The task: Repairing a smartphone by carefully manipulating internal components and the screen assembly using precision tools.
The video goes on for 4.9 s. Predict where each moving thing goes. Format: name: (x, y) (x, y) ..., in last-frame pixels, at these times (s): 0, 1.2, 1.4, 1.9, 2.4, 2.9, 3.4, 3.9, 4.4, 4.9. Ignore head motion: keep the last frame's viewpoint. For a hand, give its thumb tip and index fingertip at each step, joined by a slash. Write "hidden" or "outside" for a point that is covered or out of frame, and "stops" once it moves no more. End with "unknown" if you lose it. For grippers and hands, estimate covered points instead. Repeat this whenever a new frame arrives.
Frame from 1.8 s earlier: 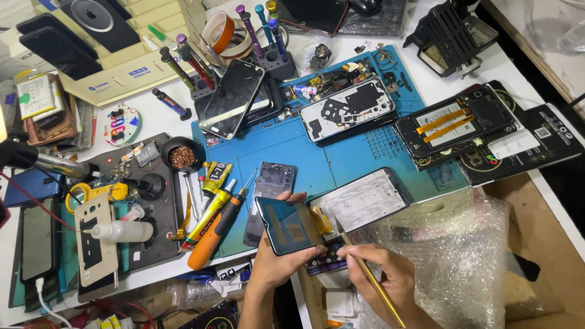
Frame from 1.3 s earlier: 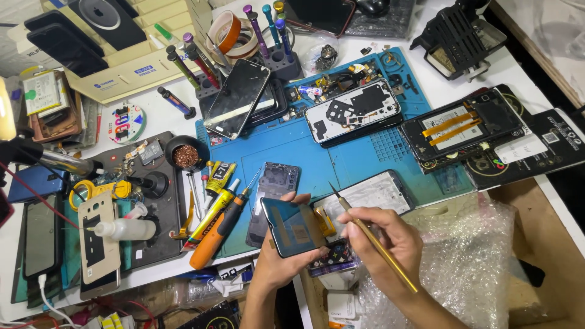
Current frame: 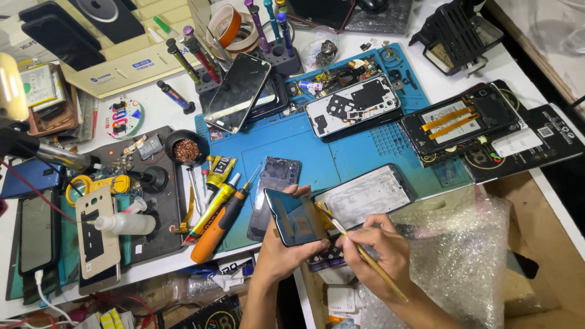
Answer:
gold-handled precision knife: (366, 257) (349, 282) (351, 283) (345, 285) stops
right hand: (344, 238)/(348, 240) (336, 275)/(341, 274) (343, 274)/(347, 280) (335, 273)/(341, 284) stops

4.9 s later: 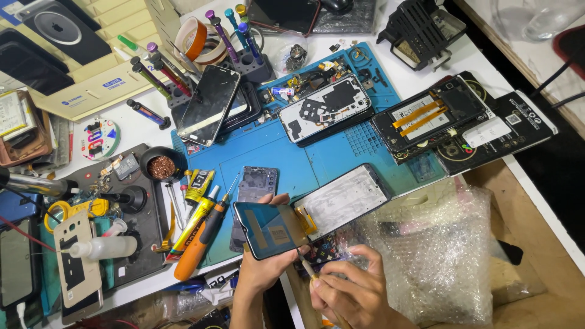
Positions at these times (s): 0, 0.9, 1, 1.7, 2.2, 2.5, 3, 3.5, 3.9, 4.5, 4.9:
gold-handled precision knife: (324, 293) (326, 292) (326, 291) (326, 292) (326, 292) (327, 292) (329, 293) (329, 293) (329, 293) (329, 299) (331, 304)

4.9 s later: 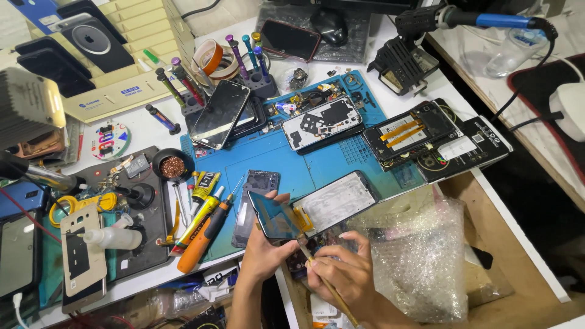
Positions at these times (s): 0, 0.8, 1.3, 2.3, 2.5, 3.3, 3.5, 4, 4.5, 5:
gold-handled precision knife: (327, 282) (325, 286) (324, 285) (325, 275) (325, 275) (326, 270) (327, 270) (327, 266) (325, 261) (328, 259)
right hand: (311, 263)/(315, 270) (304, 264)/(310, 271) (304, 261)/(309, 270) (306, 253)/(309, 259) (307, 253)/(310, 260) (309, 251)/(312, 256) (309, 250)/(313, 257) (308, 245)/(311, 252) (304, 244)/(306, 240) (305, 244)/(304, 228)

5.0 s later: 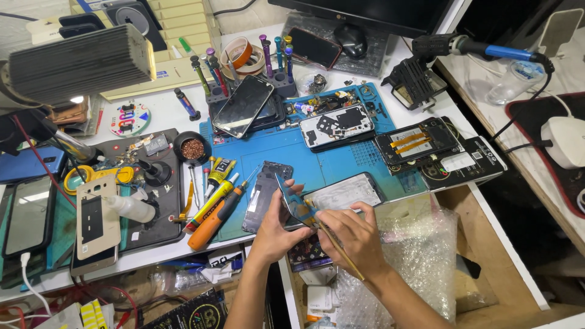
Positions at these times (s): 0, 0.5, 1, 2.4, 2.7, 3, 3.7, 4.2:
opened smartphone with screen attached by flex cable: (322, 203) (322, 199) (321, 198) (309, 211) stops
gold-handled precision knife: (337, 246) (336, 243) (338, 237) (342, 221) (344, 219) (347, 217) (354, 207) (353, 206)
blue protective film: (297, 202) (297, 200) (298, 198) (298, 187) (299, 184) (299, 180) (304, 174) (303, 170)
right hand: (316, 231)/(317, 215) (316, 225)/(312, 213) (319, 220)/(309, 211) (323, 204)/(307, 193) (325, 202)/(306, 193) (329, 197)/(309, 189) (336, 190)/(318, 185) (336, 189)/(316, 183)

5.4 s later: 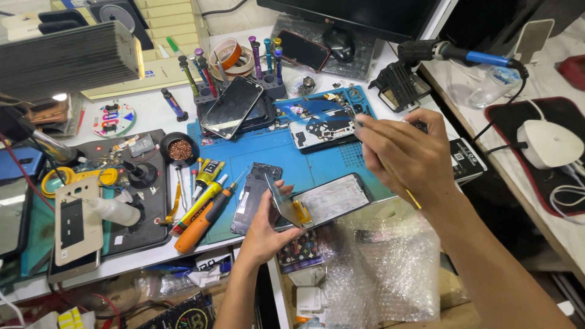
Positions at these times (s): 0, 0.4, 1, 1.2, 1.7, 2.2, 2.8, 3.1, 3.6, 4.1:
gold-handled precision knife: (390, 170) (411, 142) (412, 138) (390, 170) (326, 300) (324, 312) stops
blue protective film: (315, 113) (351, 136) (340, 151) stops
left hand: (305, 234)/(281, 182) (304, 235)/(281, 182) (302, 230)/(282, 182) (301, 229)/(281, 181) (300, 229)/(278, 181) (302, 230)/(278, 177) (300, 232)/(278, 178) (302, 231)/(278, 178) (304, 227)/(280, 182) (302, 217)/(281, 179)
right hand: (364, 138)/(355, 135) (395, 125)/(387, 123) (426, 134)/(402, 133) (397, 182)/(394, 174) (330, 303)/(322, 299) (338, 284)/(337, 282) (328, 268)/(337, 268) (331, 242)/(340, 243) (381, 192)/(379, 181) (370, 200)/(369, 189)

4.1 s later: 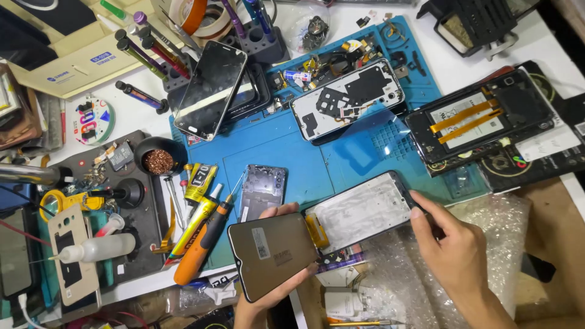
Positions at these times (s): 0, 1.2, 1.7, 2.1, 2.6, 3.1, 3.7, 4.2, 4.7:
opened smartphone with screen attached by flex cable: (320, 228) (321, 230) (323, 236) (317, 244) (316, 239) (313, 236) stops
left hand: (309, 265)/(277, 210) (309, 267)/(275, 211) (316, 272)/(275, 205) (310, 277)/(273, 206) (311, 273)/(276, 205) (312, 270)/(277, 204) stops
right hand: (415, 217)/(414, 195) (440, 219)/(462, 261) (458, 205)/(476, 243) (373, 217)/(368, 212) (326, 199)/(334, 199) (335, 180)/(337, 183) (335, 196)/(333, 190) (340, 186)/(347, 193) (352, 184)/(347, 190)

